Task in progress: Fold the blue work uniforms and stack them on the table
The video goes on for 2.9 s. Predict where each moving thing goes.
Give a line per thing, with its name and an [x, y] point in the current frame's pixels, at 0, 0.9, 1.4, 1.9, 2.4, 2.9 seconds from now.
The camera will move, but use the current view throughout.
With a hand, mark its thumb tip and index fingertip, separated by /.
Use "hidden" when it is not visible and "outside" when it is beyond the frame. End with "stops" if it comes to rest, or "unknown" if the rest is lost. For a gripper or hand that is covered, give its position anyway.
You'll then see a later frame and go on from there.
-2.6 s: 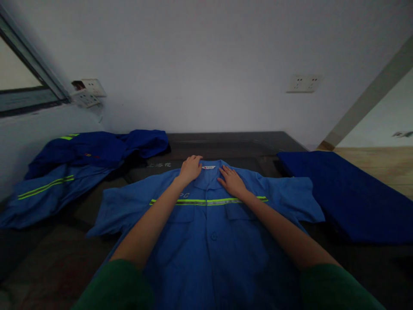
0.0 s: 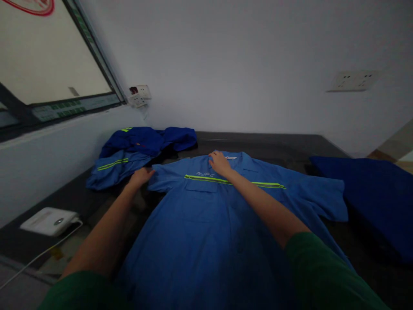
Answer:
light blue short-sleeved work shirt with reflective stripe: [226, 215] [225, 216] [227, 219] [231, 220] [230, 219] [236, 252]
left hand: [154, 171]/[149, 173] [159, 174]/[155, 178] [149, 175]/[148, 171] [167, 200]/[170, 187] [168, 289]/[179, 271] outside
right hand: [210, 161]/[208, 156] [192, 168]/[194, 163] [193, 167]/[194, 161] [319, 188]/[316, 183] [343, 213]/[345, 199] outside

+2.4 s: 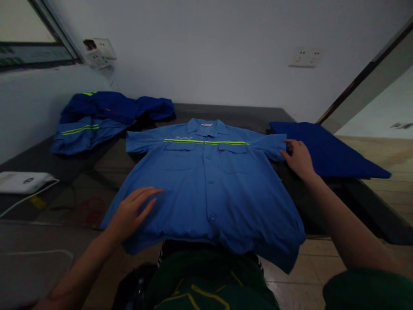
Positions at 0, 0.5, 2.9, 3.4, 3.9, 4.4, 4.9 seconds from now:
light blue short-sleeved work shirt with reflective stripe: [206, 171] [207, 177] [207, 181] [206, 181] [206, 181] [206, 178] [205, 177]
left hand: [157, 201]/[164, 192] [205, 247]/[212, 244] [126, 236]/[128, 233] [118, 233]/[119, 233] [121, 217]/[114, 211] [158, 166]/[154, 157] [163, 131]/[164, 128]
right hand: [281, 151]/[283, 143] [243, 257]/[229, 249] [295, 252]/[289, 252] [304, 244]/[292, 241] [310, 215]/[305, 212] [265, 171]/[264, 166] [251, 133]/[250, 131]

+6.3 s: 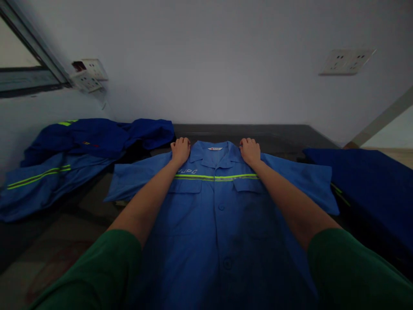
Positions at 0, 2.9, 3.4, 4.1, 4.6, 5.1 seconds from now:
light blue short-sleeved work shirt with reflective stripe: [216, 219] [237, 286] [235, 244] [229, 226] [230, 226] [230, 229]
right hand: [242, 147]/[241, 145] [220, 173]/[219, 169] [222, 170]/[228, 163] [225, 165]/[220, 158] [236, 179]/[236, 166] [236, 187]/[233, 174]

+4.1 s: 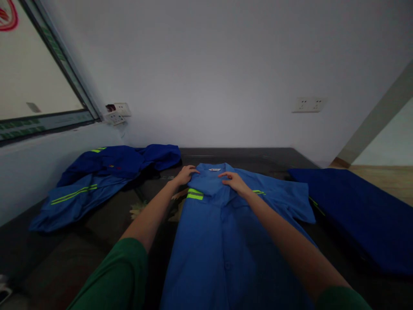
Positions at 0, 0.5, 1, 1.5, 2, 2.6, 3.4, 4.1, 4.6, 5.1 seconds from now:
light blue short-sleeved work shirt with reflective stripe: [229, 236] [230, 236] [230, 239] [227, 237] [228, 236] [229, 236] [229, 245] stops
left hand: [190, 176]/[199, 173] [195, 164]/[196, 169] [194, 169]/[196, 167] [200, 186]/[199, 178] [195, 169]/[196, 169] [196, 170]/[200, 167] [205, 206]/[211, 202] [210, 209]/[212, 205] stops
right hand: [223, 183]/[219, 177] [232, 193]/[232, 183] [233, 200]/[230, 189] [210, 207]/[207, 197] [217, 213]/[209, 200] [218, 210]/[209, 200] [213, 208]/[212, 205] [216, 210]/[214, 204] [215, 208]/[214, 207] [220, 216]/[214, 214]

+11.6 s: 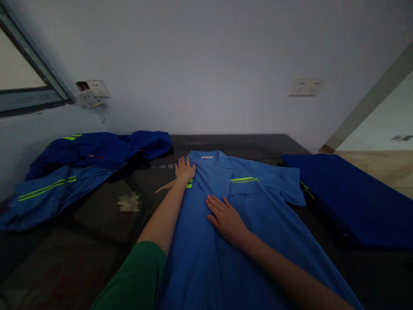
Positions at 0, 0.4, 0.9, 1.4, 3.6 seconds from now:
light blue short-sleeved work shirt with reflective stripe: [221, 224] [221, 223] [221, 224] [220, 226] [222, 271]
left hand: [194, 164]/[187, 157] [192, 162]/[183, 156] [200, 169]/[196, 163] [200, 170]/[195, 163] [196, 175]/[190, 163]

